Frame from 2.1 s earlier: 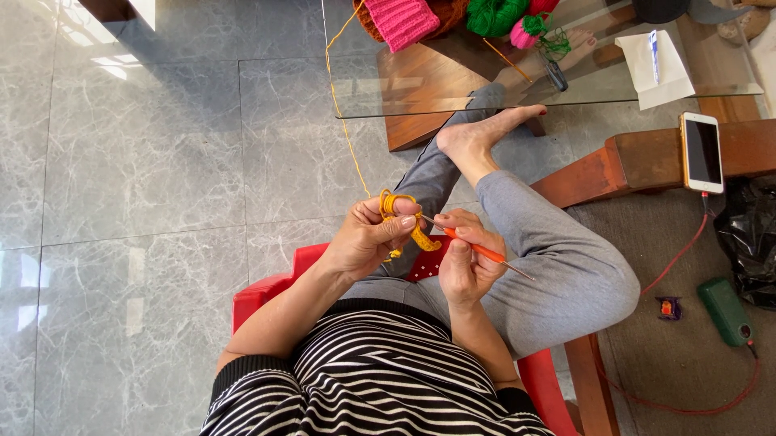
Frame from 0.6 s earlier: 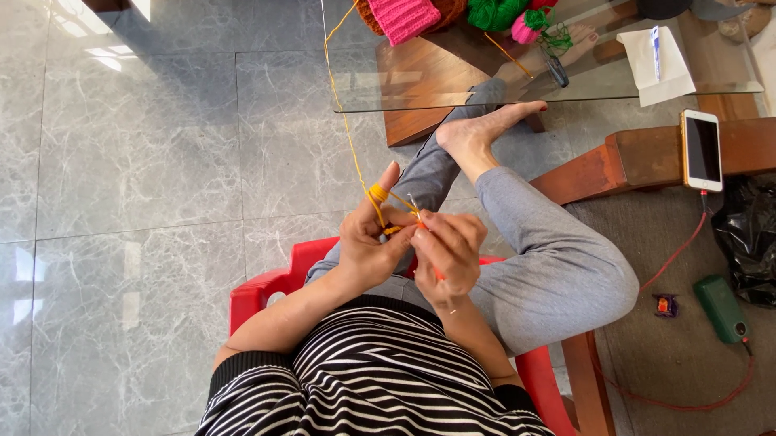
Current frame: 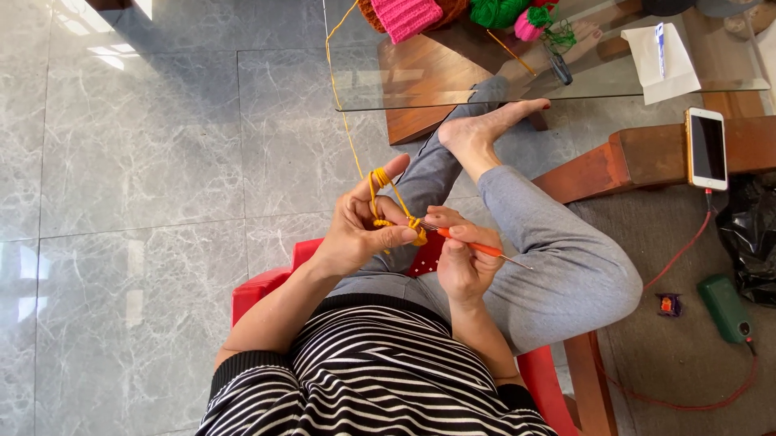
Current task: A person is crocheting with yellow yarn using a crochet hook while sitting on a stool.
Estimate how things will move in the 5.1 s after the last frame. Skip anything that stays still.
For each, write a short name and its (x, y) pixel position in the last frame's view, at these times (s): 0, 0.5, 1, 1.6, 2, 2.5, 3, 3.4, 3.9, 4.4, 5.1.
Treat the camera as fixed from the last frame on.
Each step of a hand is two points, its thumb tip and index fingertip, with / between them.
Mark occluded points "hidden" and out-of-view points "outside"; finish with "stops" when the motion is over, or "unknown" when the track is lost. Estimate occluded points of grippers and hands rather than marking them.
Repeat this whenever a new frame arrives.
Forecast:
orange-handled crochet hook: (478, 247) (482, 229) (463, 217) (459, 216) (464, 217) (462, 203) (445, 207) (429, 224) (452, 193) (454, 199) (449, 215)
yellow crochet piece with working yarn: (417, 233) (414, 246) (439, 234) (436, 233) (437, 234) (422, 223) (407, 221) (398, 211) (414, 215) (414, 228) (405, 219)
left hand: (416, 239)/(401, 161) (416, 239)/(417, 174) (429, 227)/(426, 179) (404, 214)/(404, 157) (437, 257)/(416, 156) (417, 235)/(396, 150) (378, 193)/(370, 158) (376, 182)/(376, 161) (397, 220)/(387, 155) (386, 219)/(389, 179) (386, 204)/(383, 177)
right hand: (455, 243)/(454, 234) (470, 230)/(465, 225) (464, 219)/(453, 218) (451, 214)/(445, 211) (453, 214)/(448, 216) (439, 204)/(435, 199) (416, 206)/(414, 203) (416, 217)/(416, 213) (443, 191)/(438, 190) (437, 199)/(436, 197) (420, 208)/(420, 204)

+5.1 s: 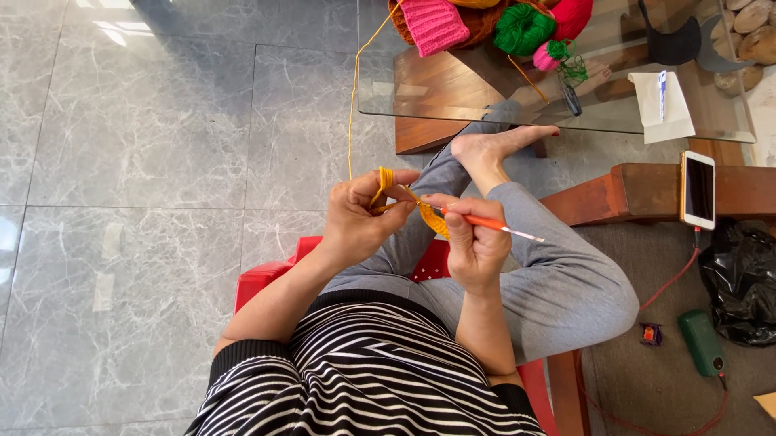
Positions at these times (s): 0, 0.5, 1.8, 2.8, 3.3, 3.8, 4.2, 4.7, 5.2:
orange-handled crochet hook: (478, 220) (449, 232) (478, 209) (486, 214) (492, 220) (474, 225) (448, 242) (446, 243) (479, 260)
yellow crochet piece with working yarn: (433, 220) (417, 208) (431, 219) (440, 239) (446, 238) (435, 232) (420, 218) (418, 221) (420, 242)
left hand: (414, 205)/(415, 179) (406, 193)/(404, 176) (408, 206)/(406, 188) (389, 181)/(386, 133) (428, 249)/(424, 181) (423, 228)/(410, 164) (426, 223)/(406, 165) (427, 234)/(414, 172) (424, 234)/(425, 187)
right hand: (451, 211)/(450, 208) (420, 211)/(424, 205) (468, 209)/(464, 205) (474, 221)/(467, 219) (476, 223)/(470, 216) (459, 229)/(456, 220) (424, 232)/(426, 226) (424, 241)/(426, 233) (452, 253)/(453, 243)

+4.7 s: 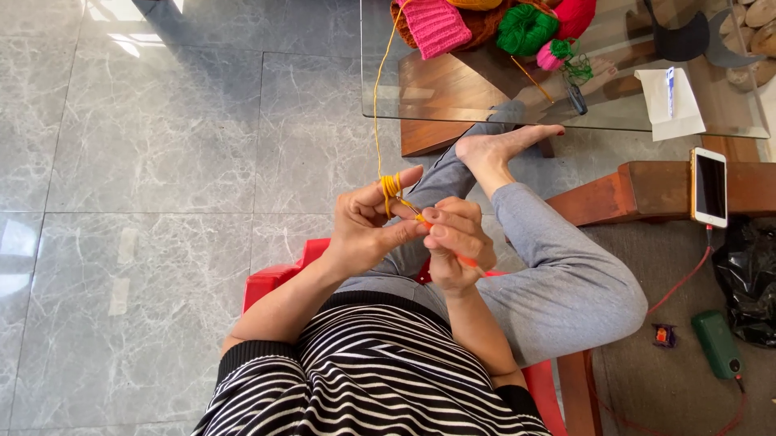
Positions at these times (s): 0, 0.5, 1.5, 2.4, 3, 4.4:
orange-handled crochet hook: (449, 242) (481, 259) (473, 230) (486, 227) (478, 229) (474, 264)
yellow crochet piece with working yarn: (421, 220) (422, 241) (434, 242) (424, 248) stops
left hand: (430, 234)/(416, 172) (427, 233)/(426, 187) (426, 237)/(414, 179) (393, 207)/(387, 141) (427, 269)/(417, 162) (421, 246)/(410, 162)
right hand: (426, 240)/(429, 232) (454, 252)/(456, 242) (446, 230)/(447, 225) (473, 233)/(469, 227) (466, 234)/(463, 228) (442, 259)/(441, 247)

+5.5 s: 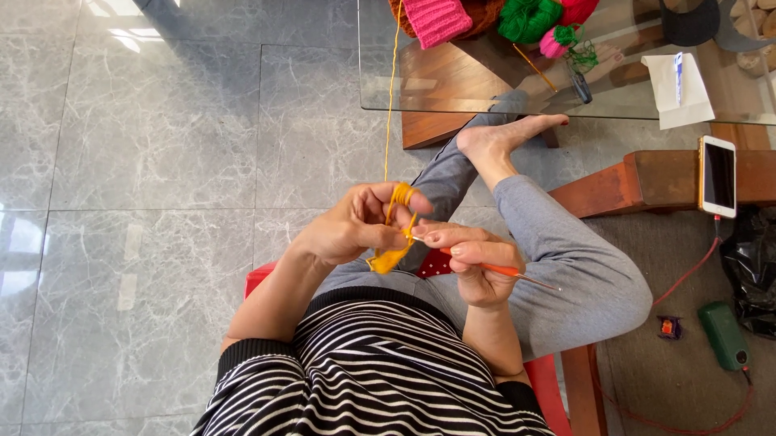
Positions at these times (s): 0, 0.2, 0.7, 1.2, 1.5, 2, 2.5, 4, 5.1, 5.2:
orange-handled crochet hook: (485, 264) (488, 264) (480, 268) (498, 269) (509, 254) (493, 224) (444, 223) (449, 217) (498, 233) (497, 232)
yellow crochet piece with working yarn: (390, 256) (401, 247) (382, 251) (365, 240) (401, 244) (394, 210) (402, 210) (414, 235) (427, 218) (427, 218)
left hand: (404, 247)/(423, 208) (413, 249)/(423, 202) (400, 247)/(421, 208) (385, 232)/(397, 187) (414, 241)/(419, 199) (415, 214)/(413, 189) (412, 205)/(416, 203) (422, 218)/(420, 214) (429, 203)/(426, 188) (430, 203)/(425, 188)
right hand: (458, 265)/(455, 257) (457, 262)/(456, 253) (450, 266)/(445, 259) (468, 263)/(466, 254) (483, 253)/(482, 245) (466, 215)/(459, 217) (422, 208)/(419, 203) (438, 210)/(434, 210) (488, 230)/(468, 215) (483, 228)/(465, 214)

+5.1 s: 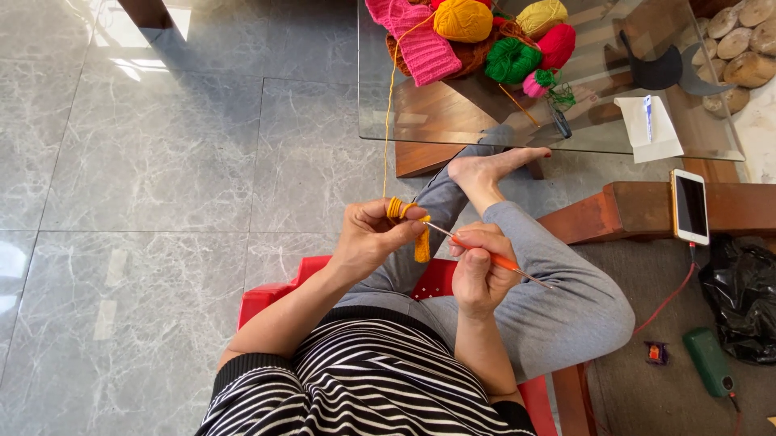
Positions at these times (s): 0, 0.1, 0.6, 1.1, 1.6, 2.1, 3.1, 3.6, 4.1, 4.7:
orange-handled crochet hook: (489, 254) (487, 253) (484, 255) (457, 252) (476, 227) (484, 236) (485, 237) (455, 270) (442, 270) (459, 248)
yellow crochet piece with working yarn: (422, 241) (422, 241) (422, 241) (425, 241) (442, 234) (449, 244) (452, 252) (426, 243) (422, 227) (423, 231)
left hand: (423, 227)/(421, 212) (424, 227)/(420, 213) (425, 226)/(420, 213) (426, 228)/(418, 203) (436, 232)/(433, 216) (395, 203)/(396, 200) (434, 265)/(403, 160) (430, 248)/(398, 158) (427, 233)/(392, 164) (426, 233)/(379, 156)
right hand: (479, 251)/(460, 238) (474, 249)/(458, 237) (471, 249)/(456, 238) (431, 234)/(439, 226) (461, 217)/(462, 214) (465, 230)/(463, 227) (468, 237)/(467, 234) (425, 252)/(429, 245) (421, 236)/(420, 232) (434, 241)/(436, 235)

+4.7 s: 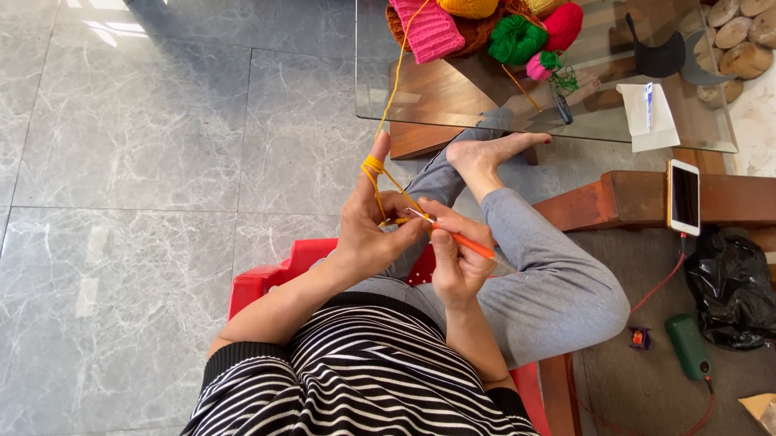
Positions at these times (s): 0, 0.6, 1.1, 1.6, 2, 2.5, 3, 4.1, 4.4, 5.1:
orange-handled crochet hook: (463, 240) (445, 255) (458, 249) (480, 219) (490, 221) (484, 240) (497, 224) (491, 232) (486, 235) (492, 232)
yellow crochet piece with working yarn: (427, 220) (418, 223) (433, 226) (447, 242) (445, 244) (436, 240) (449, 236) (443, 240) (438, 237) (440, 234)
left hand: (429, 222)/(382, 140) (404, 190)/(377, 138) (408, 192)/(398, 152) (431, 245)/(419, 151) (421, 237)/(420, 158) (417, 227)/(417, 158) (426, 233)/(424, 164) (421, 234)/(419, 161) (420, 225)/(419, 169) (417, 214)/(410, 185)
right hand: (438, 231)/(439, 225) (420, 232)/(419, 227) (443, 236)/(445, 230) (473, 222)/(467, 219) (468, 219)/(469, 218) (452, 229)/(455, 227) (476, 215)/(478, 214) (460, 224)/(464, 224) (454, 225)/(459, 225) (462, 222)/(461, 219)

